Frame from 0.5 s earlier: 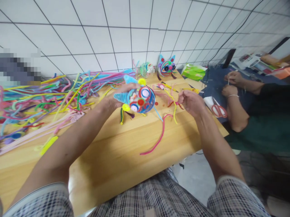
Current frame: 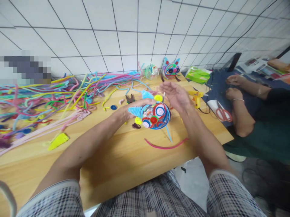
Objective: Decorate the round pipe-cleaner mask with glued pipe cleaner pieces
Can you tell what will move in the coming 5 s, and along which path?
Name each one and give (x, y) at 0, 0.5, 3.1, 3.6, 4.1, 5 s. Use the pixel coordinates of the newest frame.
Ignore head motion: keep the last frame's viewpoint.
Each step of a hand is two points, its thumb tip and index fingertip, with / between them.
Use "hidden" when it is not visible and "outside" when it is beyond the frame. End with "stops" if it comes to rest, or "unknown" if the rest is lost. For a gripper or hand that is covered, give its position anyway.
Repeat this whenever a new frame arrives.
short light blue pipe cleaner: (169, 133) (169, 133) (140, 124) (166, 91) (156, 100) (156, 100)
right hand: (168, 80)/(164, 85) (151, 99)/(149, 100) (136, 130)/(139, 133) (166, 82)/(169, 85) (173, 84)/(174, 87) (163, 89)/(165, 92)

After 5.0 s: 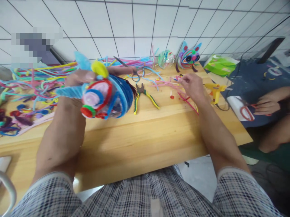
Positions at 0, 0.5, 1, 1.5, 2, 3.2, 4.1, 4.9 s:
round pipe-cleaner mask with blue ears: hidden hidden (131, 113) (133, 109) hidden (144, 110) stops
small metal scissors: hidden hidden (150, 96) (159, 88) (152, 97) (166, 105) (163, 110) (164, 109)

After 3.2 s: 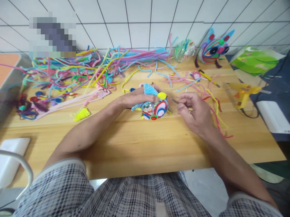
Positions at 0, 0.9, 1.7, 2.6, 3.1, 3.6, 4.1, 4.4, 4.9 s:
small metal scissors: (179, 104) (176, 109) (178, 109) (175, 112) (177, 112) (179, 111) stops
left hand: (161, 102)/(161, 97) (163, 105)/(162, 97) (161, 105)/(162, 98) (162, 105)/(162, 98) (163, 105)/(162, 99) (159, 105)/(162, 100) (154, 108)/(165, 98) (155, 105)/(162, 100) (158, 103)/(157, 101)
right hand: (176, 105)/(171, 99) (172, 107)/(164, 109) (177, 106)/(167, 107) (174, 108)/(165, 109) (173, 108)/(165, 109) (174, 106)/(167, 106) stops

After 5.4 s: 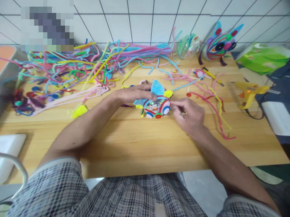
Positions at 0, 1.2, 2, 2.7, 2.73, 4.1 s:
small metal scissors: (180, 110) (179, 110) (180, 109) (179, 107) (179, 107) (179, 101)
left hand: (158, 102)/(160, 98) (161, 101)/(161, 96) (160, 101)/(161, 97) (160, 101)/(160, 98) (161, 101)/(160, 98) (147, 100)/(148, 93)
right hand: (174, 104)/(167, 104) (174, 105)/(167, 105) (173, 104)/(165, 103) (172, 103)/(163, 102) (172, 103)/(163, 102) (173, 99)/(169, 97)

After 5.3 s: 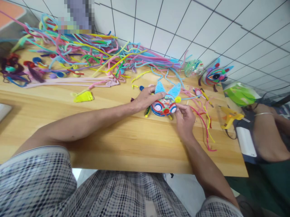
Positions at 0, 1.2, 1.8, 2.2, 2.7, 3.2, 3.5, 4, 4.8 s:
left hand: (166, 94)/(161, 97) (167, 96)/(161, 95) (167, 96)/(160, 97) (169, 97)/(162, 98) (172, 99)/(166, 98) (168, 99)/(164, 100) (168, 94)/(163, 97) (167, 98)/(159, 97) (167, 92)/(157, 97)
right hand: (174, 107)/(173, 105) (184, 102)/(184, 100) (171, 94)/(173, 91) (169, 97)/(169, 95) (169, 98)/(171, 97) (167, 98)/(169, 95) (168, 97)/(171, 95) (168, 97)/(170, 95) (175, 91)/(171, 94)

